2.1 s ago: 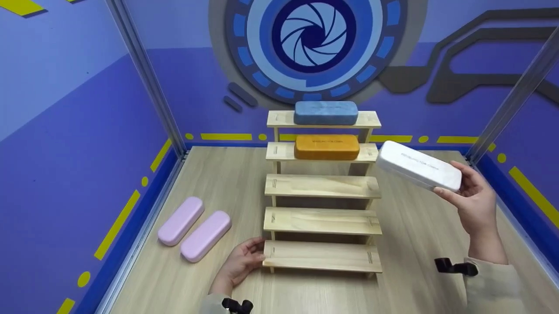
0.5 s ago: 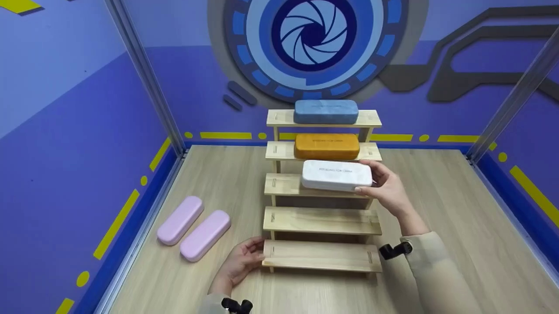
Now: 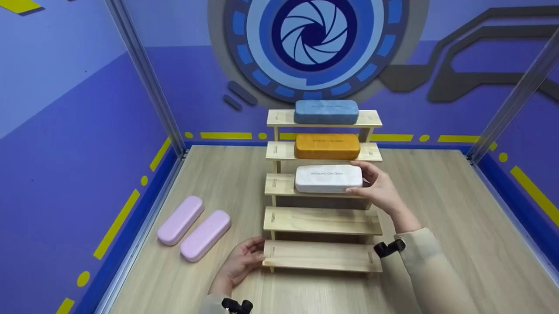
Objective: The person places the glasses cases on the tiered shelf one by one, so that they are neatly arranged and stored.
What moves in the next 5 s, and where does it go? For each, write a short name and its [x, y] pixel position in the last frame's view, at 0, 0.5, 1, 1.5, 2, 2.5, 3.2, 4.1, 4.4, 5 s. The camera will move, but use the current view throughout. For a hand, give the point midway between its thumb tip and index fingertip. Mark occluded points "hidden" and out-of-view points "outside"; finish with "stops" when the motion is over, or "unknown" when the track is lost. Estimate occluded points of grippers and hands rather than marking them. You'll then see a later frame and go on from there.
right hand: [351, 180] [349, 182] [348, 183] [349, 183] [356, 184] [373, 192] [393, 219] [373, 254] stops

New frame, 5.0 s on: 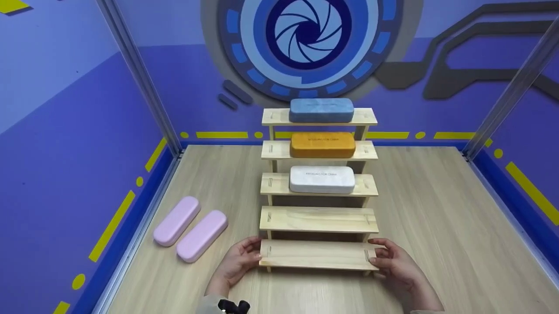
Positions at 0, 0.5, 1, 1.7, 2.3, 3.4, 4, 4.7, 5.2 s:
pink glasses case: [202, 235] [202, 235] [202, 235] [202, 235] [202, 235] [201, 234] [202, 232] [200, 229] [200, 220]
left hand: [265, 250] [258, 244] [216, 233] [183, 240] [189, 244] [193, 246] [195, 243] [193, 238] [192, 231]

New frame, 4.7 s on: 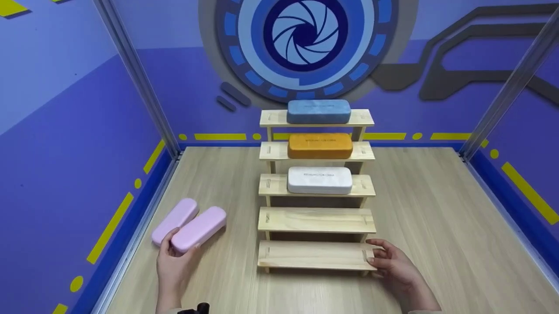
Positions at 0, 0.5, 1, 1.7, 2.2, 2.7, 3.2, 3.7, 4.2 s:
pink glasses case: [198, 229] [198, 220] [205, 212] [235, 206] [263, 207] [292, 211] [313, 214] [320, 214] [322, 216]
left hand: [192, 239] [190, 232] [195, 225] [220, 217] [247, 216] [275, 216] [296, 216] [306, 215] [312, 218]

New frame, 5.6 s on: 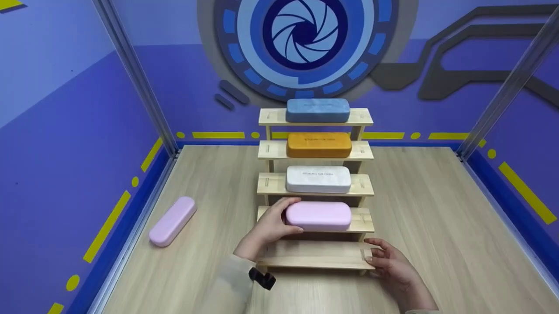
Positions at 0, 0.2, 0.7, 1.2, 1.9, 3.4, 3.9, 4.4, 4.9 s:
left hand: [305, 217] [303, 216] [295, 217] [278, 217] [241, 211] [159, 224] [166, 231] [166, 232] [173, 233]

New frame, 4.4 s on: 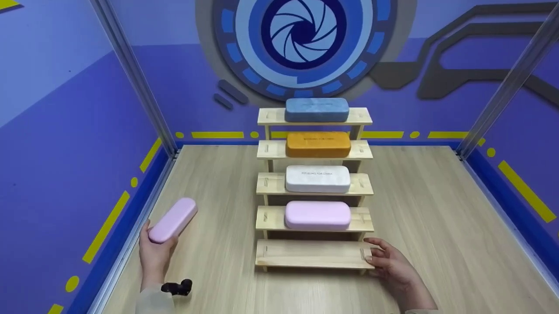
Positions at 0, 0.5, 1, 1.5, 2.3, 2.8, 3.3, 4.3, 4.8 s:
pink glasses case: [173, 220] [178, 221] [184, 218] [197, 207] [235, 201] [272, 215] [301, 230] [320, 251] [318, 251]
left hand: [165, 233] [172, 233] [180, 229] [191, 219] [223, 214] [257, 224] [285, 235] [308, 255] [306, 253]

